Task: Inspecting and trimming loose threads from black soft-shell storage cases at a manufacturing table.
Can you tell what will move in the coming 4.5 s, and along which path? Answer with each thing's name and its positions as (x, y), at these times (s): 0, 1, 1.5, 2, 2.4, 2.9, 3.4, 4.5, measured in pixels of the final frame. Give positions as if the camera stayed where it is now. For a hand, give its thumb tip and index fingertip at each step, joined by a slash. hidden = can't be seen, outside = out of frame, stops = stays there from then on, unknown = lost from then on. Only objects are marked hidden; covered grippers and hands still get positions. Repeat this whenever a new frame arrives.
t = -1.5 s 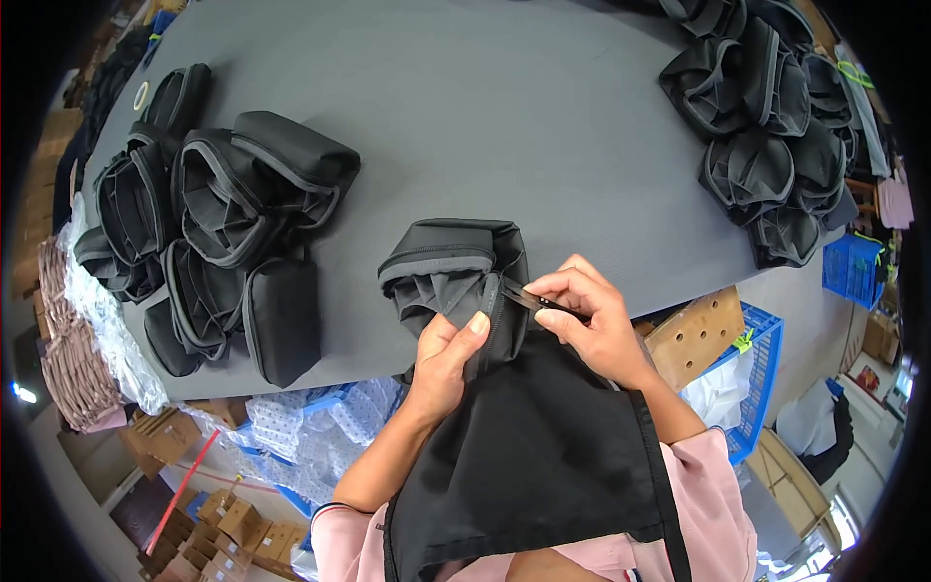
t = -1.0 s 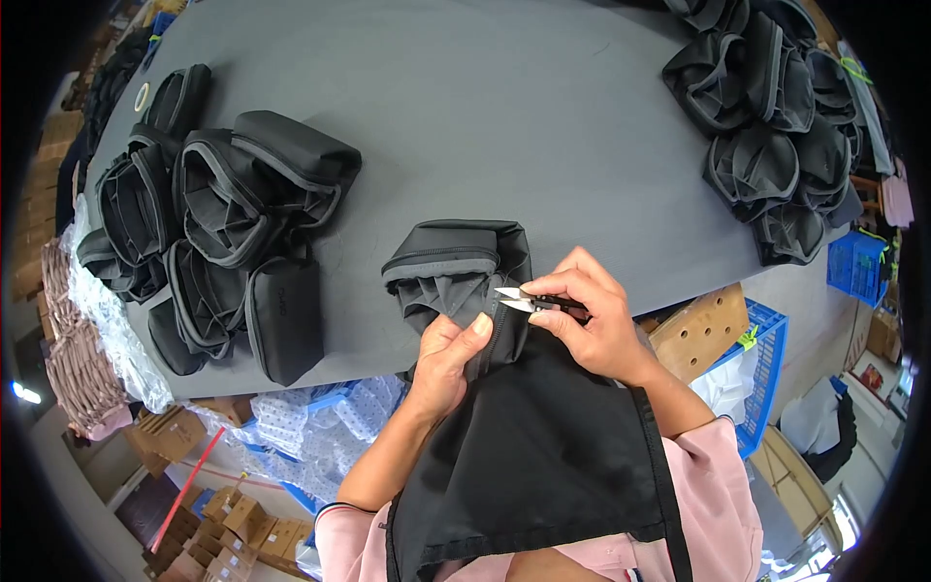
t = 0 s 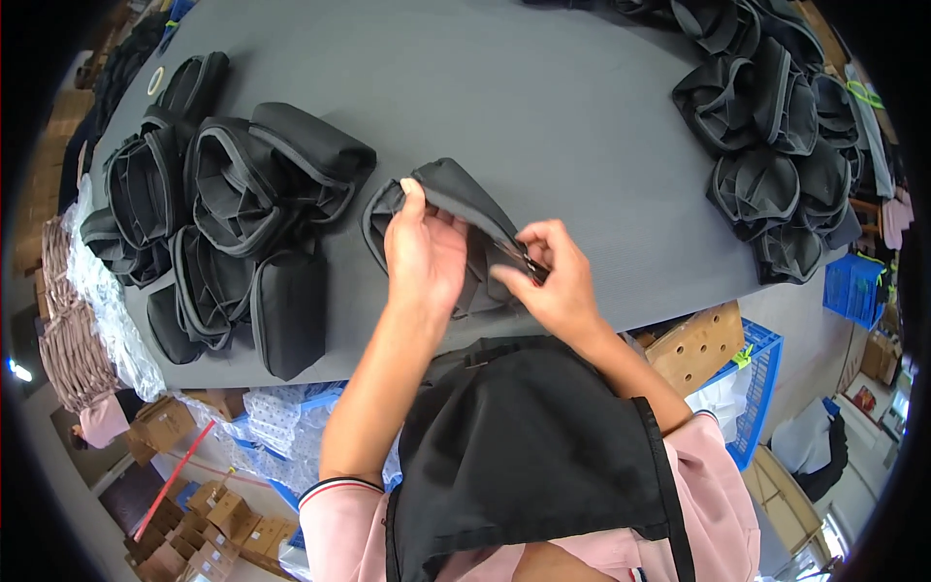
black soft-shell case with gray trim: (444, 233) (445, 261) (444, 263) (440, 251) (431, 258) (441, 265) stops
black thread snips with orange cord: (527, 262) (546, 261) (532, 251) (534, 233) (515, 214) (518, 216) (544, 262) (520, 247)
left hand: (408, 180)/(440, 176) (489, 225)/(477, 221) (489, 227)/(476, 224) (500, 237)/(460, 244) (471, 256)/(460, 248) (486, 240)/(468, 242) (490, 237)/(473, 245) (490, 247)/(475, 245)
right hand: (502, 270)/(526, 243) (535, 267)/(538, 248) (531, 258)/(527, 239) (511, 241)/(518, 240) (497, 229)/(502, 237) (499, 231)/(499, 232) (536, 271)/(539, 251) (544, 259)/(527, 241)

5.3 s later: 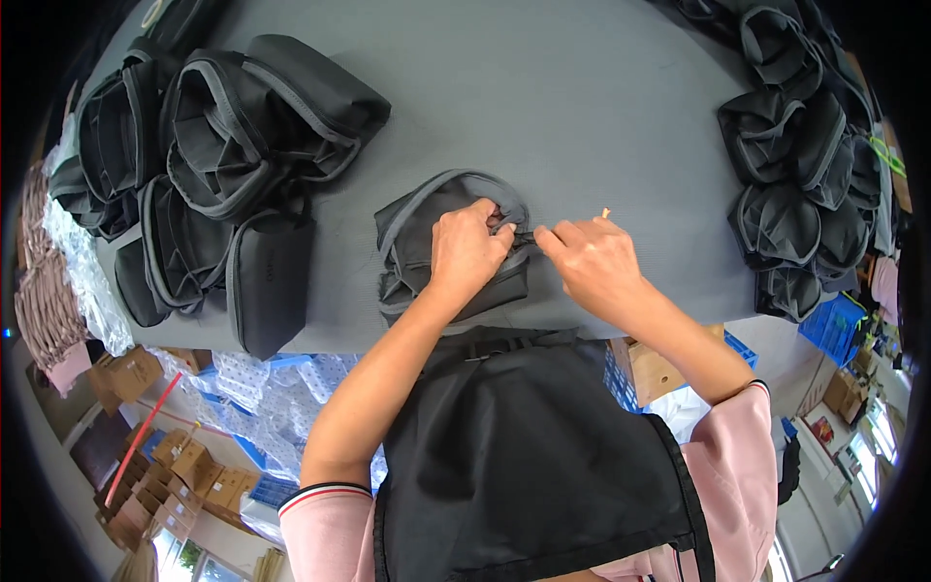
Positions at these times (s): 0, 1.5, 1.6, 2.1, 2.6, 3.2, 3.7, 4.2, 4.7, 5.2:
black soft-shell case with gray trim: (449, 246) (444, 258) (443, 257) (479, 277) (476, 290) (482, 296) (483, 304) (456, 288) (470, 290) (474, 297)
black thread snips with orange cord: (535, 236) (518, 219) (525, 218) (578, 287) (561, 297) (561, 303) (567, 316) (536, 272) (552, 211) (577, 319)
left hand: (507, 228)/(493, 221) (518, 247)/(491, 239) (513, 240)/(486, 236) (515, 231)/(515, 238) (511, 254)/(510, 263) (511, 257)/(511, 269) (510, 262)/(504, 284) (517, 359)/(484, 320) (514, 342)/(525, 303) (524, 339)/(515, 311)
right hand: (565, 254)/(557, 241) (513, 225)/(521, 215) (521, 221)/(529, 215) (561, 288)/(570, 265) (563, 308)/(568, 285) (569, 315)/(566, 290) (564, 322)/(563, 304) (525, 285)/(517, 262) (526, 233)/(524, 236) (579, 331)/(585, 306)

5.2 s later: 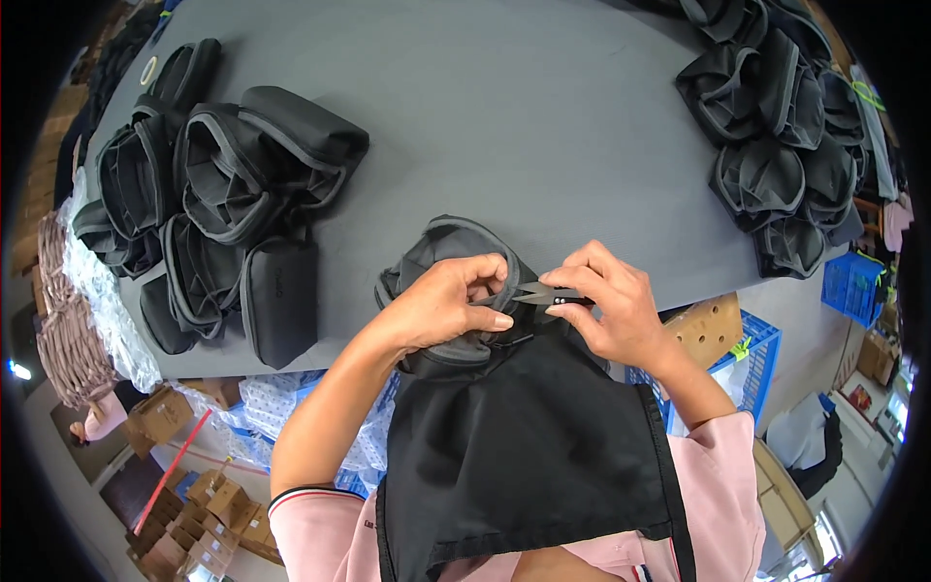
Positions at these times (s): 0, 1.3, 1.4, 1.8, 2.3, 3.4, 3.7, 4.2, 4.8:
black soft-shell case with gray trim: (454, 288) (491, 267) (499, 266) (538, 268) (550, 272) (516, 226) (559, 216) (540, 197) (511, 173)
black thread snips with orange cord: (551, 295) (547, 311) (552, 338) (601, 332) (629, 327) (568, 281) (630, 272) (610, 260) (576, 234)
black soft-shell case with gray trim: (305, 140) (305, 140) (305, 140) (305, 140) (305, 140) (305, 140) (305, 140) (319, 33) (315, 1)
black soft-shell case with gray trim: (234, 173) (234, 173) (234, 173) (234, 173) (234, 173) (234, 173) (234, 173) (235, 52) (189, 15)
black soft-shell case with gray trim: (281, 303) (281, 303) (281, 303) (281, 303) (281, 303) (281, 303) (281, 303) (252, 159) (211, 51)
black soft-shell case with gray trim: (202, 276) (202, 276) (202, 276) (202, 276) (202, 276) (202, 276) (202, 276) (162, 228) (167, 170)
black soft-shell case with gray trim: (135, 178) (135, 178) (135, 178) (135, 178) (135, 178) (135, 178) (135, 178) (126, 114) (142, 95)
black soft-shell case with gray trim: (111, 239) (111, 239) (111, 239) (111, 239) (111, 239) (111, 239) (111, 239) (103, 209) (101, 181)
black soft-shell case with gray trim: (185, 76) (185, 76) (185, 76) (185, 76) (185, 76) (185, 76) (185, 76) (183, 32) hidden
left hand: (506, 323)/(494, 297) (501, 249)/(502, 251) (510, 251)/(513, 249) (583, 261)/(569, 265) (599, 264)/(586, 269) (517, 307)/(495, 276) (281, 320)/(231, 360) (208, 170)/(178, 222) (273, 75)/(239, 70)
right hand: (556, 307)/(555, 281) (546, 317)/(542, 288) (547, 323)/(534, 296) (580, 328)/(575, 310) (592, 335)/(596, 340) (534, 291)/(557, 279) (586, 282)/(616, 279) (569, 269)/(601, 264) (546, 240)/(564, 219)

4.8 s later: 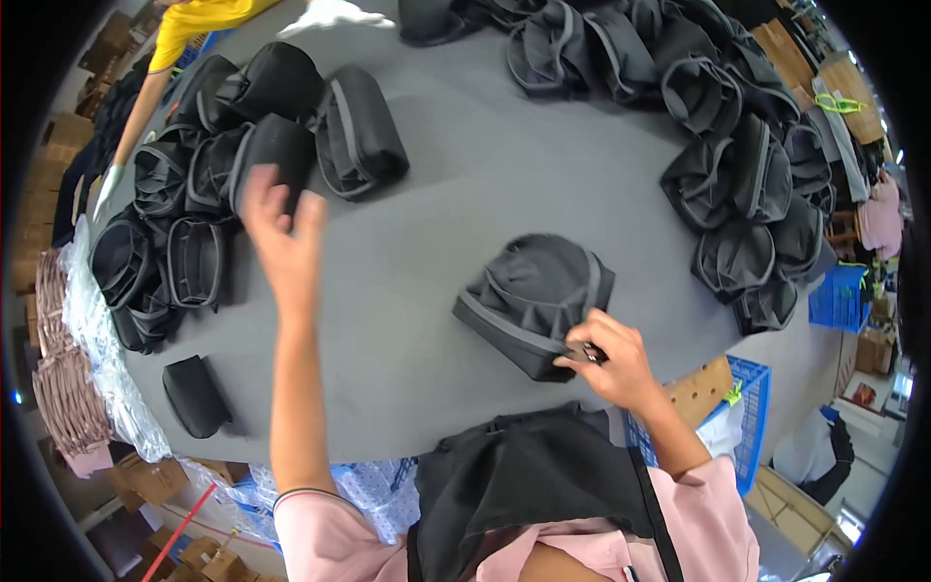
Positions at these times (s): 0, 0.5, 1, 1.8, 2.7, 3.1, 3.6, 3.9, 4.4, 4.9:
black soft-shell case with gray trim: (535, 306) (498, 294) (428, 255) (382, 262) (382, 292) (358, 290) (377, 323) (397, 324) (413, 333) (419, 334)
black thread snips with orange cord: (589, 352) (556, 337) (514, 291) (491, 316) (455, 314) (430, 317) (447, 350) (503, 359) (498, 375) (515, 376)
black soft-shell case with gray trim: (196, 262) (196, 262) (196, 262) (196, 262) (232, 250) (245, 213) stops
small black soft-shell case: (196, 396) (196, 396) (196, 396) (196, 396) (178, 328) (178, 240) (192, 248) stops
left hand: (320, 204)/(280, 187) (514, 356)/(498, 348) (453, 303)/(448, 313) (416, 312)/(407, 324) (193, 322)/(180, 335) (181, 248)/(160, 263) (400, 371)/(384, 369) (429, 379)/(423, 383) (451, 391)/(452, 395) (456, 391)/(455, 399)
right hand: (565, 358)/(580, 343) (537, 340)/(556, 335) (487, 299)/(491, 288) (457, 339)/(465, 337) (443, 318)/(439, 311) (424, 320)/(414, 304) (428, 353)/(436, 345) (486, 368)/(494, 345) (494, 383)/(492, 364) (505, 388)/(502, 370)

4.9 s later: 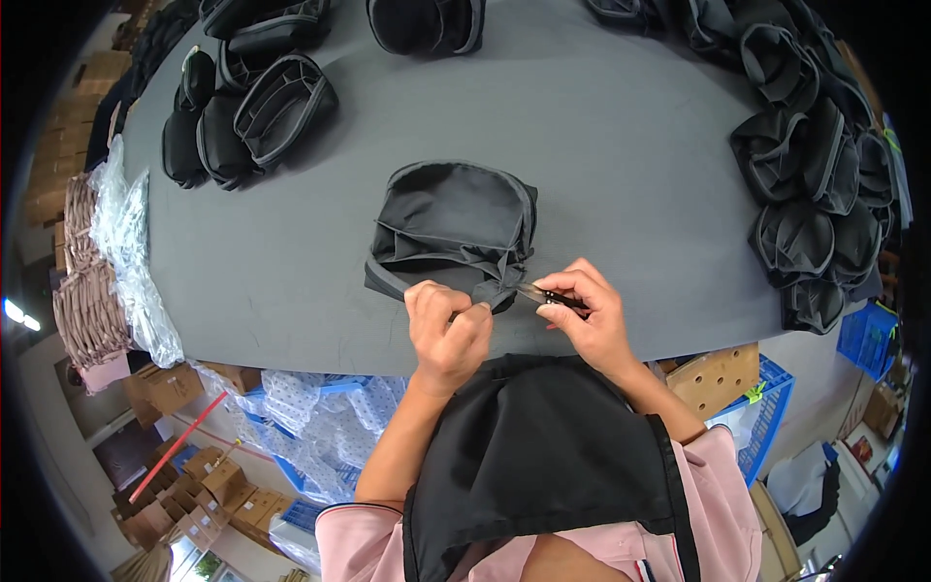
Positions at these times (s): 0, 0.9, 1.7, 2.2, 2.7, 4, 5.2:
black soft-shell case with gray trim: (452, 233) (448, 237) (461, 243) (462, 244) (464, 253) (425, 266) (454, 266)
black thread snips with orange cord: (553, 298) (612, 339) (578, 333) (583, 274) (552, 257) (530, 270) (617, 229)
left hand: (483, 304)/(482, 311) (479, 301)/(482, 304) (497, 316)/(497, 312) (493, 311)/(494, 313) (497, 319)/(499, 318) (467, 302)/(464, 314) (491, 309)/(487, 310)
right hand: (539, 310)/(539, 288) (566, 350)/(575, 355) (541, 362)/(551, 358) (561, 273)/(567, 268) (528, 268)/(532, 269) (514, 269)/(500, 266) (593, 226)/(578, 227)

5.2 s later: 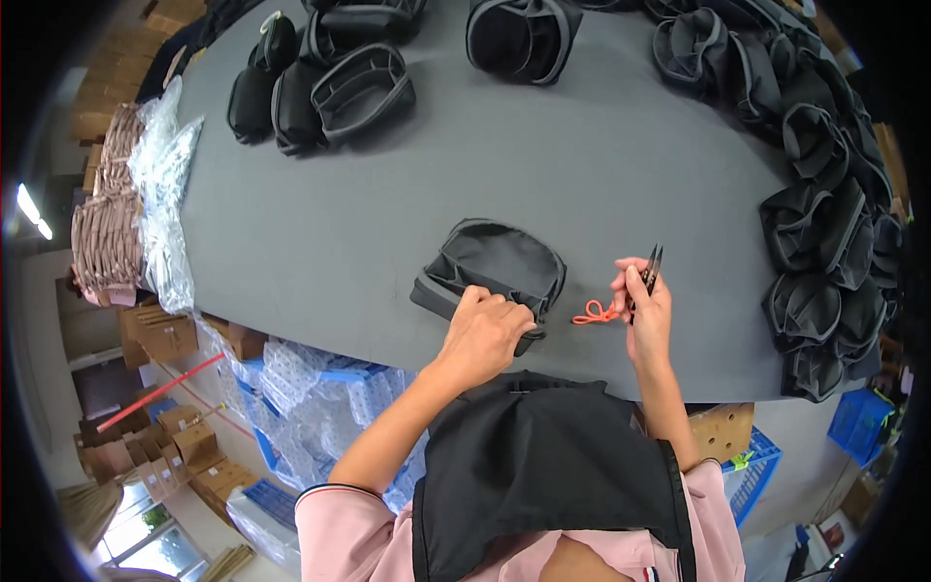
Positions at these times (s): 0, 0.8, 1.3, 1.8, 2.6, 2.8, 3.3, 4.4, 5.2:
black soft-shell case with gray trim: (490, 281) (406, 150) outside outside outside outside outside outside hidden
black thread snips with orange cord: (650, 272) (672, 273) (767, 129) (783, 125) (643, 379) (609, 341) (608, 342) (616, 354) (598, 375)
black soft-shell case with gray trim: (755, 79) (755, 79) (764, 78) (740, 120) (562, 297) (547, 278) (554, 300) (564, 294) (563, 292)
left hand: (525, 323)/(521, 323) (318, 124)/(345, 114) (358, 94)/(347, 72) (567, 215)/(584, 181) (559, 332)/(562, 302) (548, 342)/(561, 308) (576, 344)/(565, 331) (590, 328)/(578, 325) (595, 321)/(574, 322)
right hand: (630, 266)/(616, 264) (656, 264)/(646, 268) (749, 123)/(757, 125) (775, 132)/(781, 128) (609, 367)/(603, 363) (588, 339)/(586, 342) (583, 343)/(588, 350) (614, 367)/(628, 353) (596, 383)/(607, 368)

